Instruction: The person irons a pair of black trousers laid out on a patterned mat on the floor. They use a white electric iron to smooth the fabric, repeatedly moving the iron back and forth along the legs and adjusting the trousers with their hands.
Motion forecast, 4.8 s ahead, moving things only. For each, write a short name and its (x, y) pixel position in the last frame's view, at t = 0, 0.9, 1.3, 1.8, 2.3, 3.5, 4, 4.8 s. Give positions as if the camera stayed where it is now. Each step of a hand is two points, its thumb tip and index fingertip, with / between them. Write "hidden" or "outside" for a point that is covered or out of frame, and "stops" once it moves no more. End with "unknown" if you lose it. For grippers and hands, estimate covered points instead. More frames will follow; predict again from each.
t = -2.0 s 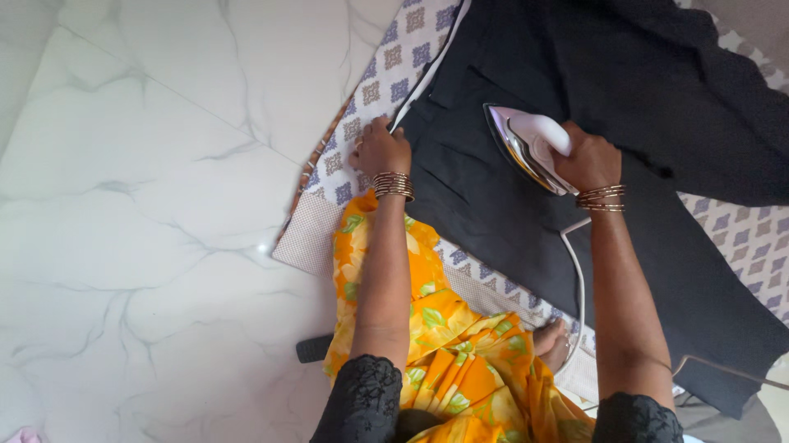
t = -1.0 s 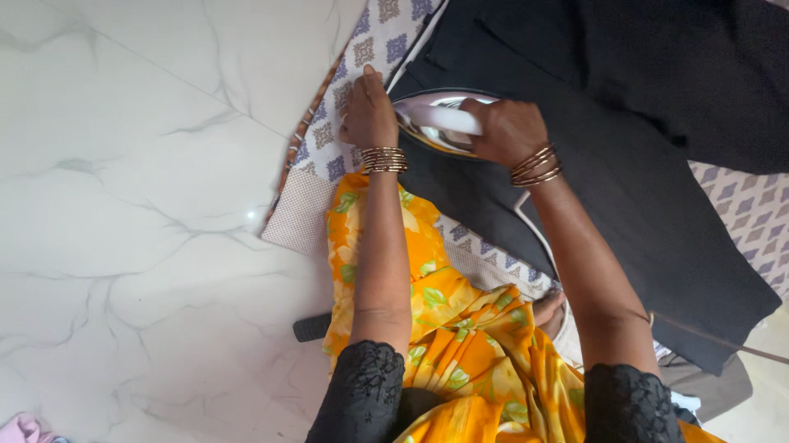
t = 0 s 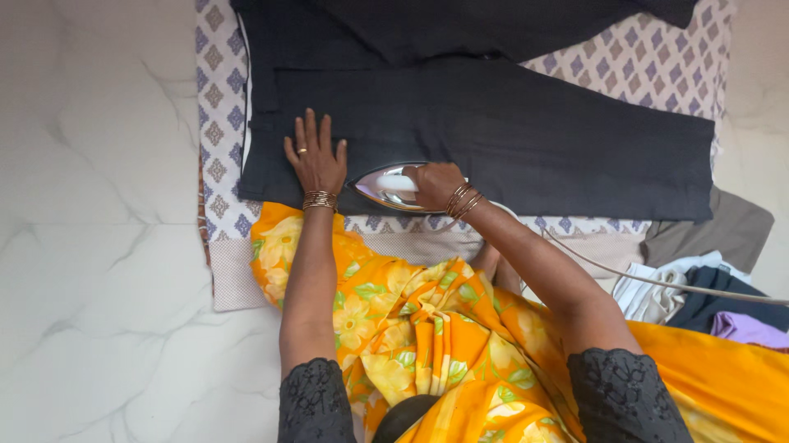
white electric iron: (397, 187) (583, 196) (578, 190) (576, 157) (552, 168) (603, 140) (589, 178) (650, 156)
left hand: (337, 143)/(320, 118) (359, 151)/(348, 125) (441, 161)/(435, 135) (439, 159)/(433, 134) (441, 160)/(435, 135) (435, 161)/(431, 134) stops
right hand: (409, 191)/(407, 178) (594, 196)/(603, 189) (596, 193)/(600, 186) (595, 162)/(596, 157) (559, 172)/(558, 166) (617, 139)/(612, 144) (602, 178)/(598, 179) (664, 154)/(661, 158)

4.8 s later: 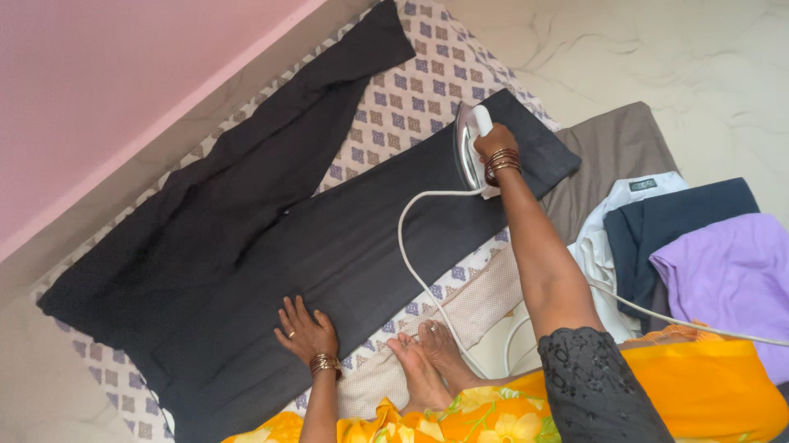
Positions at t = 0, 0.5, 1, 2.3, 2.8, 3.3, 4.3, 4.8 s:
white electric iron: (475, 145) (473, 170) (483, 149) (515, 148) (518, 163) (497, 135) (442, 172) (423, 220)
right hand: (480, 136)/(485, 137) (475, 158)/(478, 163) (485, 139)/(489, 145) (522, 141)/(524, 137) (523, 160)/(527, 158) (502, 128)/(503, 127) (449, 168)/(445, 166) (438, 220)/(430, 215)

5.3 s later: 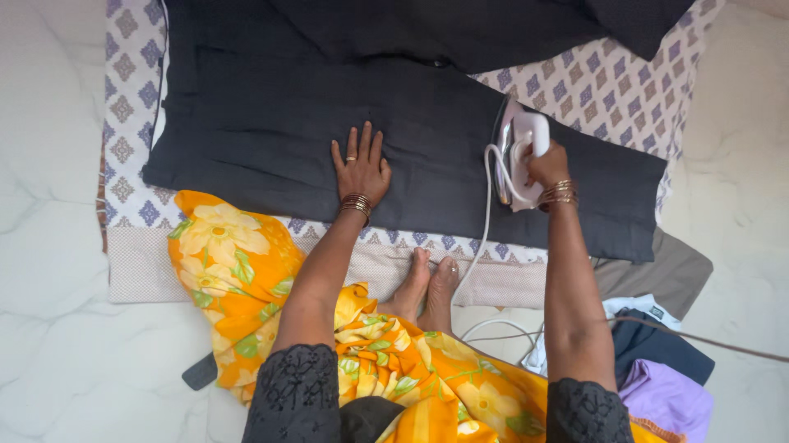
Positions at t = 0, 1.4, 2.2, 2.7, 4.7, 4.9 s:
white electric iron: (520, 153) (464, 169) (471, 92) (440, 108) (391, 189) (370, 191)
left hand: (382, 161)/(377, 131) (344, 158)/(334, 125) (286, 104)/(250, 82) (289, 108)/(250, 81) unknown
right hand: (527, 158)/(524, 154) (471, 170)/(473, 166) (475, 90)/(475, 84) (448, 115)/(451, 110) (414, 201)/(399, 189) (391, 205)/(378, 189)

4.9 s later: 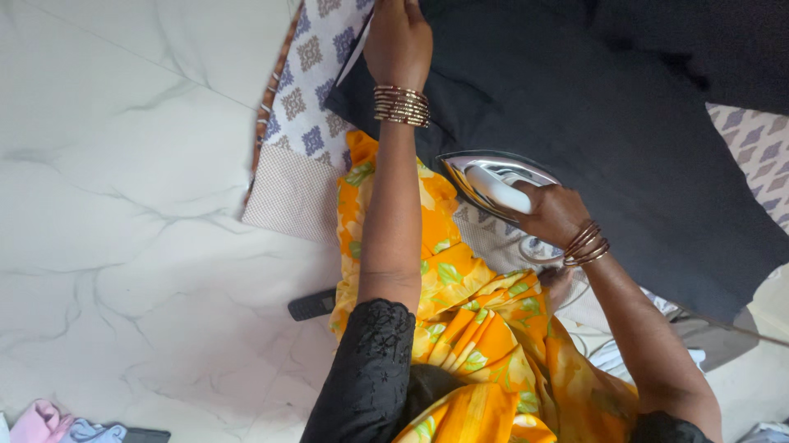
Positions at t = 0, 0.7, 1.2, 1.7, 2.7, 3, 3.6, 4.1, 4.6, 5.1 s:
white electric iron: (499, 187) (488, 157) (505, 93) (596, 181) (681, 287) (689, 324) (683, 330) (702, 325) (684, 332) (679, 338)
left hand: (412, 2)/outside (423, 25)/(421, 10) (433, 35)/(424, 5) (451, 35)/(443, 1) (536, 161)/(547, 121) (527, 161)/(539, 123) (516, 154)/(529, 119) (503, 160)/(515, 128) stops
right hand: (515, 213)/(508, 189) (483, 157)/(493, 143) (506, 95)/(516, 81) (597, 177)/(603, 172) (683, 285)/(678, 286) (690, 322)/(682, 320) (688, 328)/(681, 327) (695, 315)/(698, 320) (663, 311)/(669, 320) (657, 314)/(663, 321)

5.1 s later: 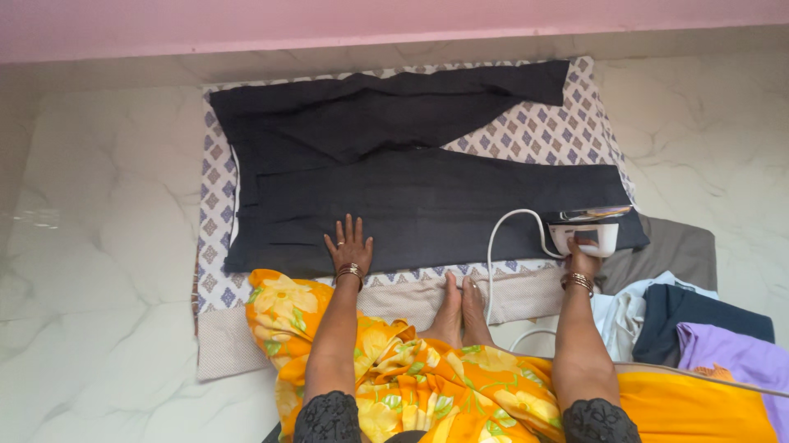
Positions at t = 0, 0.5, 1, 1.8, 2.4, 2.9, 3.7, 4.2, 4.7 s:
white electric iron: (586, 233) (601, 232) (601, 232) (601, 232) (609, 234) (618, 229) (598, 231) (598, 237) (591, 234)
left hand: (370, 239)/(359, 218) (374, 239)/(362, 217) (382, 241)/(372, 218) (325, 167)/(327, 158) (370, 165)/(377, 158) (513, 246)/(506, 223) (536, 334)/(543, 334) (529, 281)/(527, 279) (501, 267)/(506, 263)
right hand: (567, 232)/(580, 232) (499, 224)/(507, 226) (650, 203)/(653, 203) (643, 155)/(658, 143) (611, 259)/(624, 272) (628, 246)/(637, 251) (598, 253)/(620, 258) (591, 266)/(608, 265) (583, 271)/(617, 254)

